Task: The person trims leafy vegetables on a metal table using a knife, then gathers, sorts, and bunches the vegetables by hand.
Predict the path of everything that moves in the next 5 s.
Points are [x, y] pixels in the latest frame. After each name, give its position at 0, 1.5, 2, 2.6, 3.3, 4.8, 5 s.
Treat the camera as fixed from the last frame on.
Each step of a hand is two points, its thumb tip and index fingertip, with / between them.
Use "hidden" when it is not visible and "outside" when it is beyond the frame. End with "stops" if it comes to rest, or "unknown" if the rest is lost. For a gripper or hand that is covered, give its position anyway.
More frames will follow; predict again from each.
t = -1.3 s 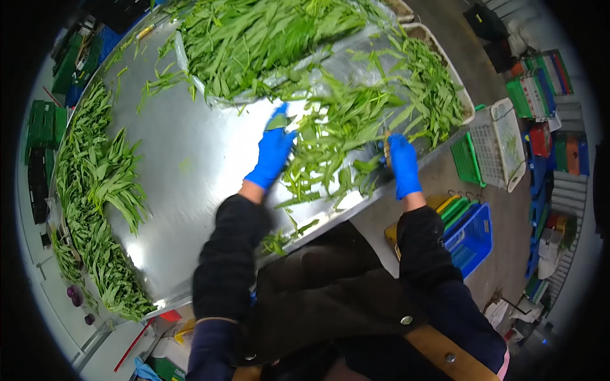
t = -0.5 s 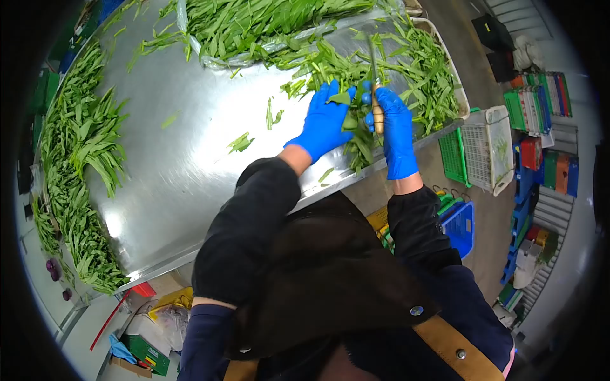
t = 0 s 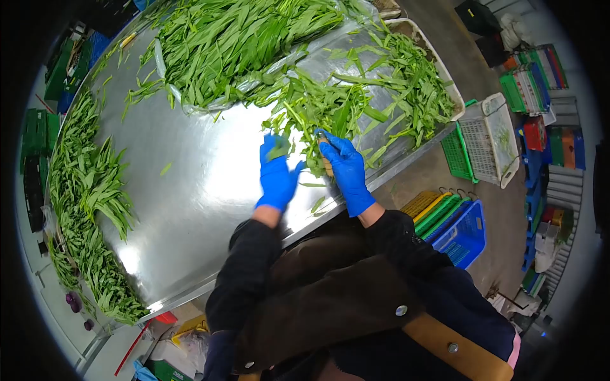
curved knife with wooden handle: [322, 145] [377, 84] [369, 70] [370, 72] [368, 9] outside outside
bunch of water spinach: hidden outside [289, 0] outside outside outside outside
pile of loose leaf trimmings: [329, 107] [420, 82] stops
left hand: [298, 164]/[281, 138] outside outside outside outside outside outside
right hand: [321, 148]/[322, 137] [381, 88]/[379, 87] [381, 83]/[378, 76] [380, 82]/[379, 76] [365, 1]/outside outside outside

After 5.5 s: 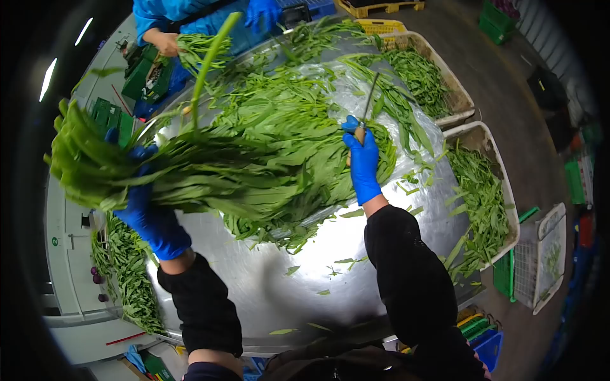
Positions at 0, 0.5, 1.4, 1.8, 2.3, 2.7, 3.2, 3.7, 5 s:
curved knife with wooden handle: [362, 124] [321, 230] [258, 285] [257, 314] [280, 298] [279, 302] [263, 292] [297, 311] [304, 287]
bunch of water spinach: [181, 171] [166, 290] [221, 305] [212, 315] [221, 309] [218, 309] [218, 302] [215, 304] [226, 310]
left hand: [146, 166]/[113, 142] [170, 310]/[155, 280] [218, 303]/[216, 284] [196, 308]/[199, 296] [213, 285]/[203, 267] [260, 317]/[224, 287] [249, 298]/[228, 280] [250, 297]/[229, 279] [201, 297]/[194, 284]
right hand: [345, 138]/[352, 126] [305, 260]/[301, 246] [237, 299]/[241, 292] [232, 319]/[242, 314] [262, 316]/[266, 309] [273, 320]/[276, 309] [252, 304]/[260, 295] [290, 324]/[299, 319] [245, 332]/[258, 335]

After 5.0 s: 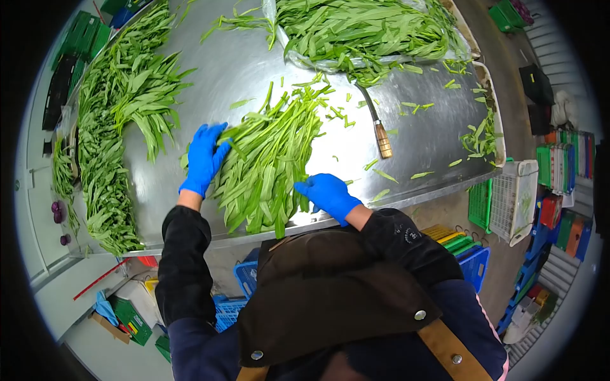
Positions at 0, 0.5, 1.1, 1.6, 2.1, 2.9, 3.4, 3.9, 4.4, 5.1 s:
bunch of water spinach: [265, 162] [264, 159] [259, 164] [256, 156] [267, 158] [267, 174] [278, 184] [318, 179] [284, 191] [299, 180]
left hand: [230, 144]/[224, 124] [273, 192]/[232, 155] [252, 185]/[228, 152] [220, 180]/[228, 142] [217, 174]/[241, 139] [207, 211]/[198, 169] [208, 213]/[189, 181] [246, 215]/[235, 181] [222, 209]/[197, 171] [220, 198]/[187, 158]
right hand: [297, 187]/[310, 194] [272, 171]/[272, 175] [314, 196]/[317, 203] [344, 195]/[332, 193] [347, 189]/[340, 190] [379, 103]/[369, 96] [340, 148]/[315, 123] [386, 115]/[377, 119] [353, 137]/[339, 101] [326, 153]/[301, 146]

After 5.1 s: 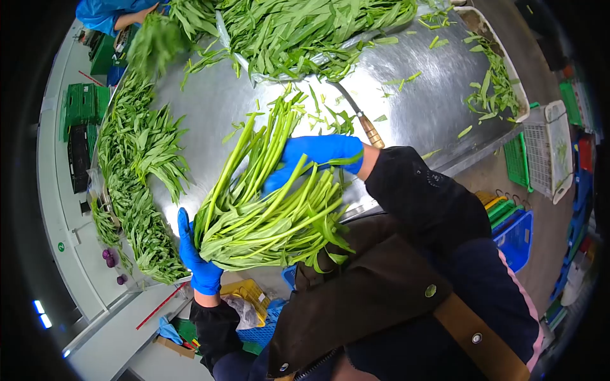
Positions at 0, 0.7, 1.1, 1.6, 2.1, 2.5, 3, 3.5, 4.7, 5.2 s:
bunch of water spinach: [267, 210] [239, 207] [246, 208] [244, 203] [245, 207] [235, 203] [245, 211] [240, 210] [254, 210] [246, 212]
left hand: [211, 236]/[179, 212] [221, 233]/[174, 211] [225, 234]/[181, 210] [205, 232]/[189, 210] [205, 234]/[188, 213] [196, 238]/[180, 221] [208, 236]/[190, 217] [206, 236]/[195, 219] [232, 239]/[197, 201] [229, 233]/[193, 200]
right hand: [271, 186]/[255, 182] [279, 147]/[275, 127] [268, 133]/[261, 97] [268, 157]/[256, 149] [329, 131]/[323, 130] [327, 103]/[310, 100] [300, 83]/[292, 83] [296, 145]/[296, 119] [324, 108]/[319, 130] [273, 181]/[256, 165]

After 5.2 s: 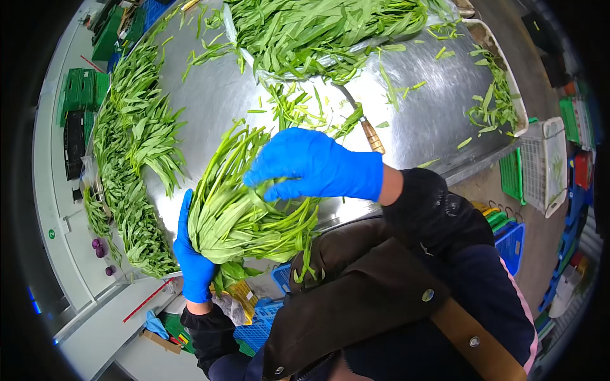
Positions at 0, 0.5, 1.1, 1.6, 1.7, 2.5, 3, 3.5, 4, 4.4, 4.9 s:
bunch of water spinach: [246, 211] [238, 205] [223, 203] [223, 212] [229, 208] [232, 207] [235, 203] [245, 209] [232, 207] [235, 203] [240, 209]
left hand: [226, 232]/[191, 196] [212, 236]/[192, 211] [205, 236]/[188, 214] [219, 239]/[207, 213] [216, 247]/[212, 226] [228, 245]/[220, 221] [225, 244]/[216, 219] [231, 246]/[215, 217] [220, 247]/[209, 224] [223, 251]/[210, 226] [220, 247]/[197, 220]
right hand: [276, 183]/[260, 165] [319, 140]/[333, 147] [319, 110]/[319, 121] [254, 206]/[232, 176] [312, 108]/[313, 119] [275, 171]/[261, 162] [321, 167]/[307, 101] [340, 105]/[331, 122] [334, 132]/[325, 99] [330, 125]/[318, 112] [283, 164]/[276, 147]

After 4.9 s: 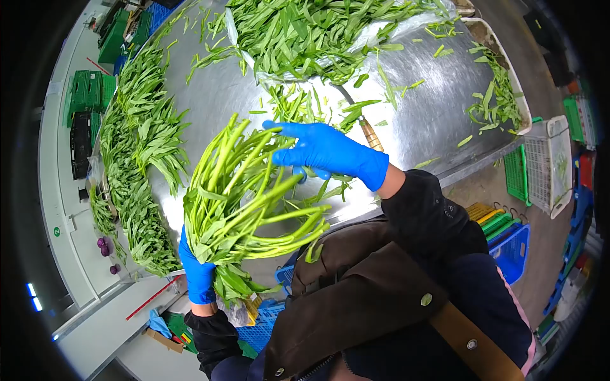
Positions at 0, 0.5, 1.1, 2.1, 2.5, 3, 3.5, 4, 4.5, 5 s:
bunch of water spinach: [238, 205] [240, 207] [240, 212] [257, 224] [268, 229] [228, 219] [215, 224] [258, 224] [215, 210] [235, 219]
left hand: [217, 242]/[197, 215] [215, 243]/[192, 216] [230, 241]/[188, 212] [218, 252]/[214, 239] [231, 257]/[221, 243] [203, 246]/[174, 217] [207, 262]/[213, 260] [237, 262]/[242, 262] [222, 253]/[228, 247] [229, 266]/[235, 262]
right hand: [276, 160]/[271, 144] [328, 115]/[316, 117] [317, 118]/[323, 108] [291, 153]/[276, 143] [320, 165]/[310, 163] [311, 154]/[300, 141] [306, 170]/[297, 142] [244, 129]/[245, 145] [298, 168]/[293, 168] [304, 141]/[302, 143]

